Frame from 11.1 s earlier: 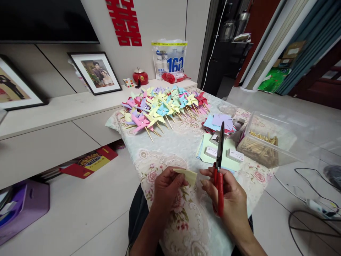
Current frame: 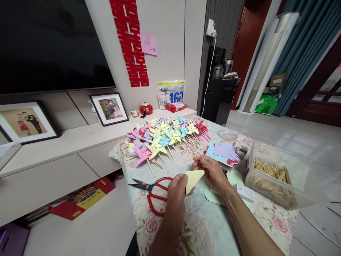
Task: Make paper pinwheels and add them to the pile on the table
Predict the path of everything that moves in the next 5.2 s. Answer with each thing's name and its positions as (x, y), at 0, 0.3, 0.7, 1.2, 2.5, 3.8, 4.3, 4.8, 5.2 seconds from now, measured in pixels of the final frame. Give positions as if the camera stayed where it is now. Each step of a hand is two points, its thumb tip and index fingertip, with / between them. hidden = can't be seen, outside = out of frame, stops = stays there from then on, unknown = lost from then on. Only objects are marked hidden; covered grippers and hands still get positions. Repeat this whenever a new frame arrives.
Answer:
yellow paper square: (193, 178) (191, 174) (193, 177) (197, 176) (190, 175) (188, 180) (189, 185) (193, 182) (196, 185)
left hand: (190, 173)/(190, 178) (187, 171)/(188, 174) (189, 174)/(188, 171) (193, 174)/(186, 166) (183, 169)/(189, 171) (190, 177)/(186, 172) (191, 181)/(186, 174) (194, 179)/(193, 172) (197, 181)/(193, 174)
right hand: (200, 156)/(195, 160) (200, 161)/(196, 160) (198, 166)/(196, 165) (200, 172)/(196, 164) (201, 172)/(197, 163) (197, 179)/(193, 171) (200, 182)/(194, 175) (199, 179)/(195, 173) (200, 175)/(199, 165)

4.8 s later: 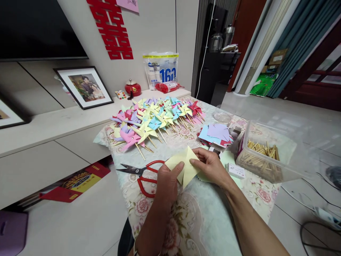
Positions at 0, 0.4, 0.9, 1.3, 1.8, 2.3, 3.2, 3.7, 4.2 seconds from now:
yellow paper square: (184, 165) (188, 168) (190, 164) (184, 158) (184, 161) (180, 154) (170, 157) stops
left hand: (185, 162)/(184, 155) (188, 164)/(184, 157) (175, 156)/(183, 157) (191, 164)/(186, 151) (183, 159)/(185, 155) (183, 159)/(180, 148) (174, 158)/(171, 151) (175, 158)/(175, 153) (174, 157)/(170, 151)
right hand: (191, 161)/(187, 156) (192, 157)/(191, 147) (194, 155)/(195, 143) (193, 153)/(194, 143) (189, 162)/(188, 152) (185, 158)/(186, 149) (185, 166)/(180, 168) (183, 167)/(181, 169) (191, 158)/(187, 151)

